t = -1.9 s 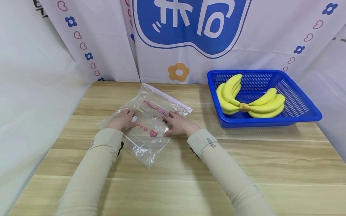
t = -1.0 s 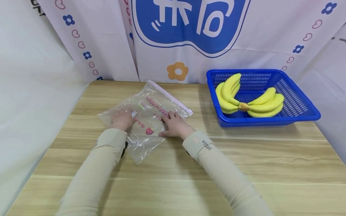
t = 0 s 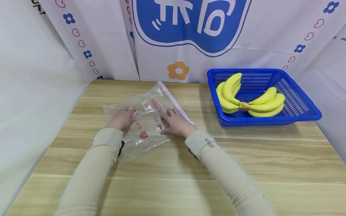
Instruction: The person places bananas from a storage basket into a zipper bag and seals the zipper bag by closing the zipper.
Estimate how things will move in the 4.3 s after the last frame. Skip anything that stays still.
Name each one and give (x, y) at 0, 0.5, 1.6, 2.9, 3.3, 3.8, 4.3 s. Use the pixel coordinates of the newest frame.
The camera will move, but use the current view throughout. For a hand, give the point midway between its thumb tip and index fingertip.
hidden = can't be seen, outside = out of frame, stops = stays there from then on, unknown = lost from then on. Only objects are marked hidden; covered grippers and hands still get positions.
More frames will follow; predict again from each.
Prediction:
left hand: (132, 113) (132, 113) (131, 111) (136, 112) (136, 112) (135, 111) (139, 109)

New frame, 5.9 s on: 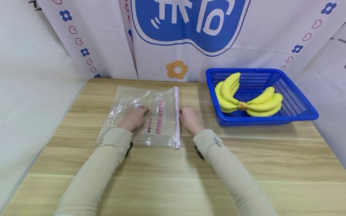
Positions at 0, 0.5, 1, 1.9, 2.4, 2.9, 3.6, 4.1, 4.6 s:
clear plastic zipper bag: (142, 116) (142, 117) (147, 114) (145, 113) (155, 105) (160, 101) (164, 98) (168, 92) (169, 93)
left hand: (143, 112) (142, 112) (145, 104) (156, 93) (153, 89) (152, 91) (154, 83) (146, 89) (148, 82)
right hand: (174, 113) (171, 113) (171, 107) (167, 102) (174, 94) (179, 93) (172, 90) (182, 82) (184, 80)

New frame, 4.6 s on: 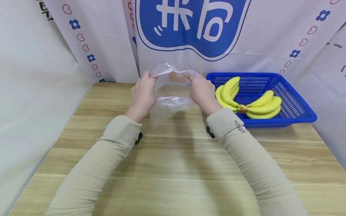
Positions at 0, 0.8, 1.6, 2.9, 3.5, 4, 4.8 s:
clear plastic zipper bag: (171, 96) (172, 99) (172, 99) (171, 98) (165, 97) stops
left hand: (151, 86) (148, 88) (150, 88) (146, 82) (142, 81) stops
right hand: (185, 83) (189, 86) (192, 88) (186, 83) (221, 74) (249, 90) (259, 101)

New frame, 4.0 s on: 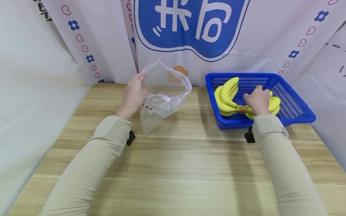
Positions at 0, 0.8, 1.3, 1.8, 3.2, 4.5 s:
bunch of yellow bananas: (264, 106) (263, 105) (262, 105) hidden (260, 101) (256, 101)
right hand: (248, 90) (258, 101) (258, 104) unknown

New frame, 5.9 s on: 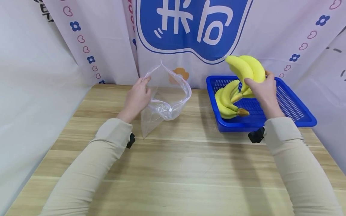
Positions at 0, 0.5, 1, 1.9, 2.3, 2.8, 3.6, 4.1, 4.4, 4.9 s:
clear plastic zipper bag: (163, 100) (164, 100) (164, 100) (164, 103) (164, 104) (169, 106) (169, 106) (168, 104) stops
bunch of yellow bananas: (248, 73) (222, 70) (202, 76) (190, 87) (188, 90) (185, 92) (182, 93) (178, 93) (176, 93) (173, 95)
left hand: (145, 82) (147, 82) (147, 83) (148, 83) (152, 84) (160, 83) (159, 84) (159, 81) (158, 79) (157, 78)
right hand: (250, 73) (225, 69) (207, 74) (193, 85) (189, 86) (180, 87) (180, 89) (175, 89) (173, 89) (172, 89)

